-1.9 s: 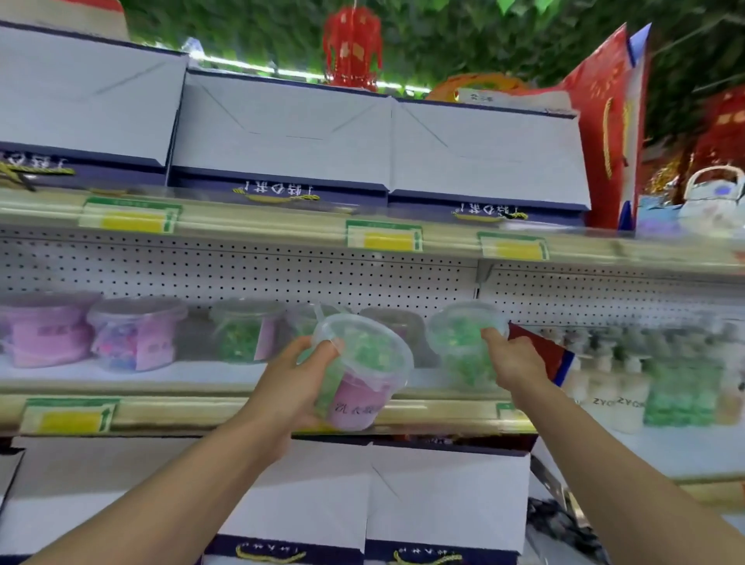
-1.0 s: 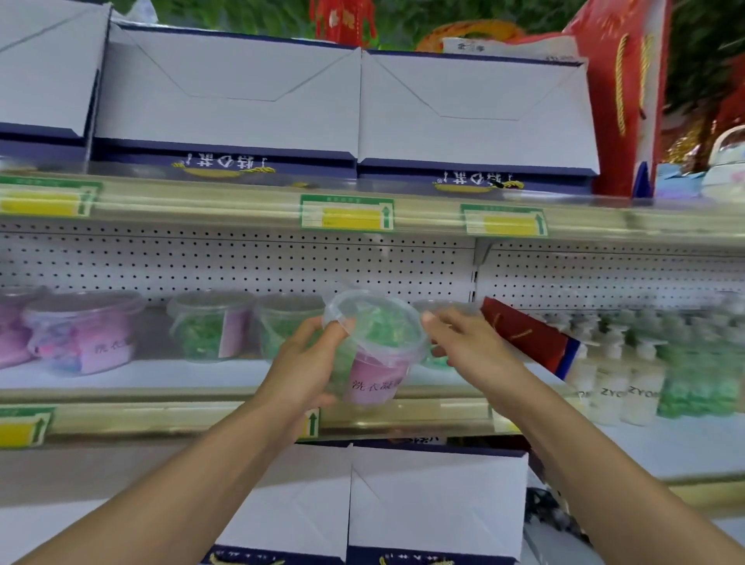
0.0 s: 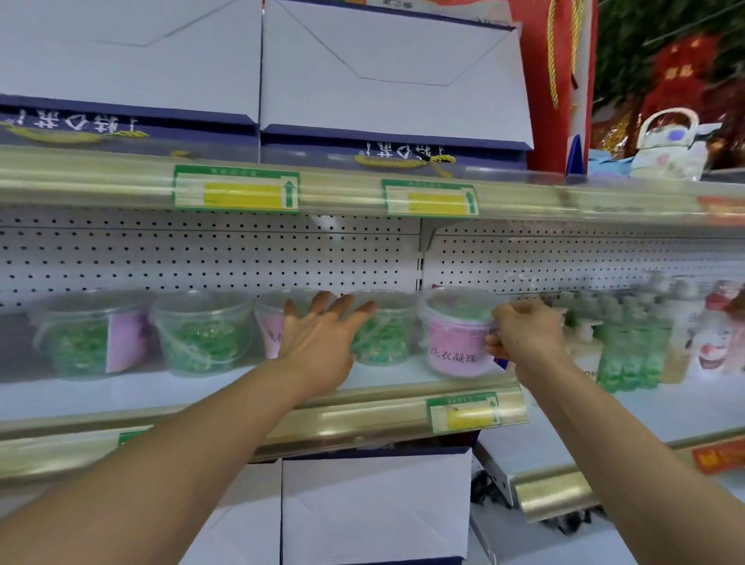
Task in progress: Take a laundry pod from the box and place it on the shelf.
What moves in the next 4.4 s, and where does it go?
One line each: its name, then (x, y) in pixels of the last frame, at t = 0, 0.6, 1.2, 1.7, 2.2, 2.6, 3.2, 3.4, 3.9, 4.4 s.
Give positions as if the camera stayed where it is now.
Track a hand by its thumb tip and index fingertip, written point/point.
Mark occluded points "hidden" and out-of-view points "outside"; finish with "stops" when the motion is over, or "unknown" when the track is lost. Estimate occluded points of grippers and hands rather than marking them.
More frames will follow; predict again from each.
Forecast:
green laundry pod tub with pink label: (460, 332) (440, 338) (441, 330) stops
left hand: (353, 346)/(375, 291) (356, 344)/(358, 282) (265, 503)/(281, 421) outside outside outside outside outside outside outside
right hand: (502, 310)/(496, 311) (472, 312)/(482, 313) (344, 539)/(347, 466) outside outside outside outside outside outside outside

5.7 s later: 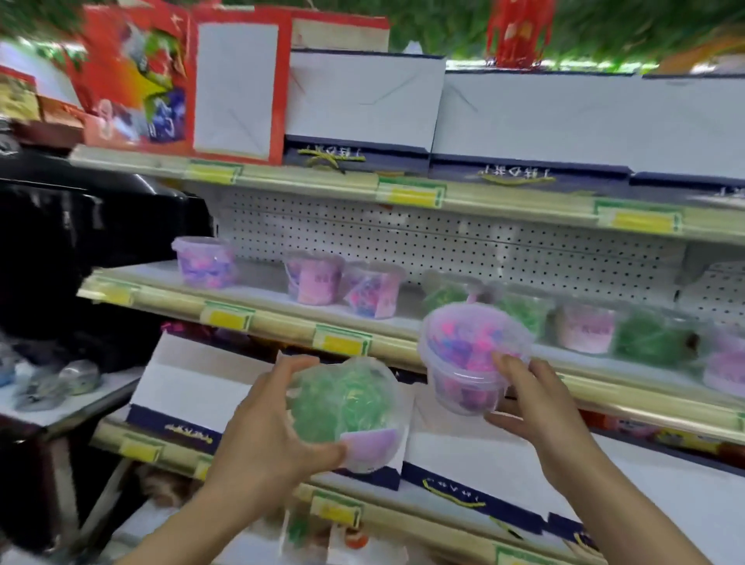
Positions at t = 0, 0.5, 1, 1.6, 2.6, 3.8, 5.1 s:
green laundry pod tub with pink label: (347, 414) (210, 315) (135, 306) (133, 296) (156, 271) (461, 312) (462, 317)
tub of pink and purple laundry pods: (471, 355) (317, 283) (244, 270) (229, 263) (252, 264) (252, 264) hidden
left hand: (354, 451)/(324, 361) (211, 341)/(194, 276) (139, 332)/(116, 269) (136, 318)/(116, 263) (162, 297)/(116, 253) (443, 311)/(444, 267) (428, 544)/(438, 524)
right hand: (492, 355)/(495, 354) (330, 264)/(332, 276) (252, 236)/(267, 262) (219, 249)/(247, 240) (242, 253)/(249, 251) (472, 303)/(488, 285) outside/(494, 551)

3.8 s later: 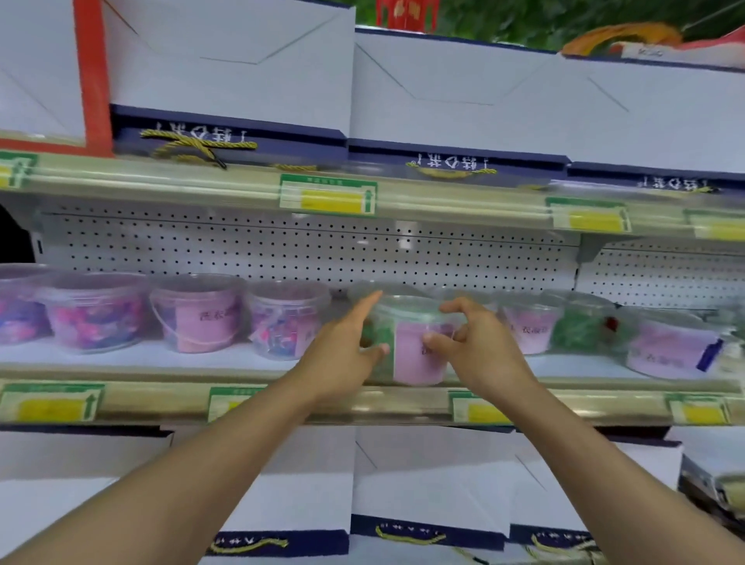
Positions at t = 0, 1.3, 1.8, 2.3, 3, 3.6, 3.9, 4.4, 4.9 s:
left hand: (388, 344)/(381, 286) outside outside outside outside outside outside outside outside
right hand: (422, 332)/(436, 305) outside outside outside outside outside outside outside outside

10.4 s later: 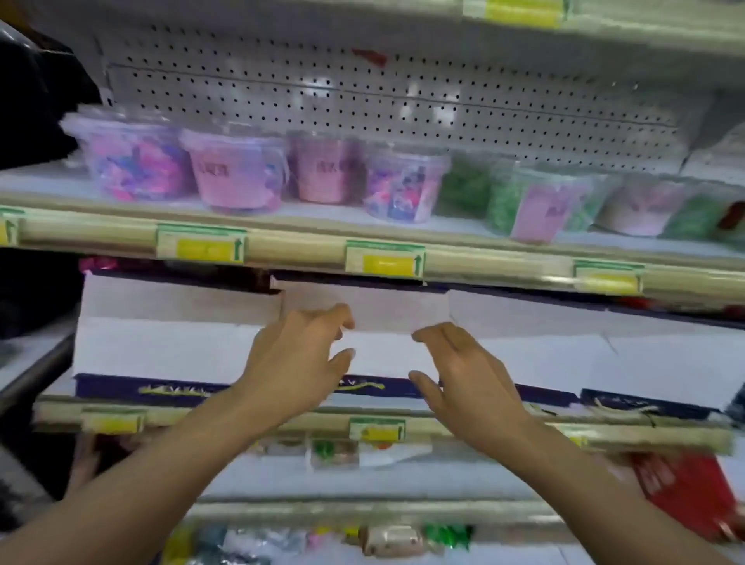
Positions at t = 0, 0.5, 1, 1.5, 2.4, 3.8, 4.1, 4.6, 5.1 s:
tub of pink and purple laundry pods: hidden outside outside outside outside outside outside (483, 520) (494, 387)
tub of pink and purple laundry pods: hidden outside outside outside outside outside outside (575, 491) (625, 343)
left hand: (356, 339)/(357, 313) (457, 538)/(449, 515) outside outside outside outside outside (451, 500)/(441, 495) (449, 371)/(438, 372)
right hand: (413, 383)/(415, 345) (516, 536)/(509, 505) outside outside outside outside outside (601, 488)/(592, 476) (667, 331)/(642, 325)

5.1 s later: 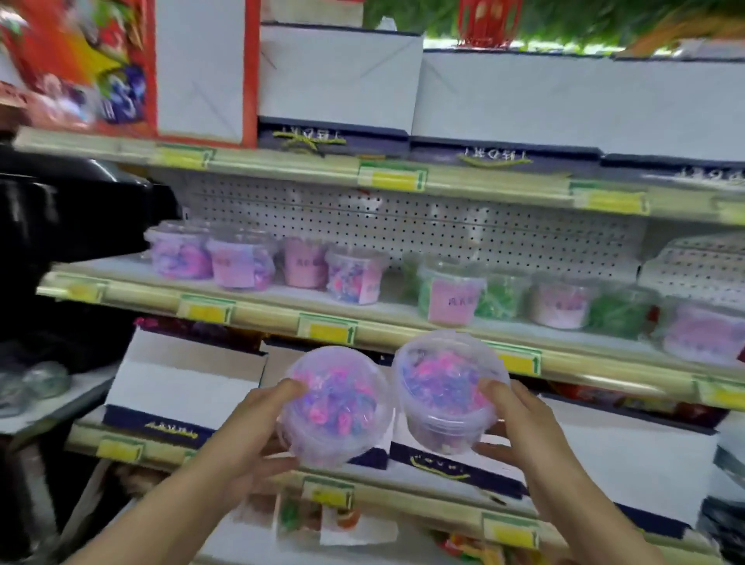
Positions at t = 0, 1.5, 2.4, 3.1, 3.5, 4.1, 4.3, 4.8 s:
tub of pink and purple laundry pods: (335, 404) (300, 264) (304, 265) (297, 262) (297, 262) hidden hidden hidden
tub of pink and purple laundry pods: (449, 389) (361, 274) (361, 276) (363, 276) (363, 276) hidden hidden hidden
left hand: (310, 391)/(310, 395) (296, 280)/(284, 250) (293, 282)/(299, 258) (303, 292)/(312, 253) (361, 380)/(372, 352) outside outside outside
right hand: (479, 382)/(467, 378) (378, 245)/(374, 269) (366, 266)/(381, 252) (377, 314)/(390, 269) (423, 432)/(430, 392) outside outside outside

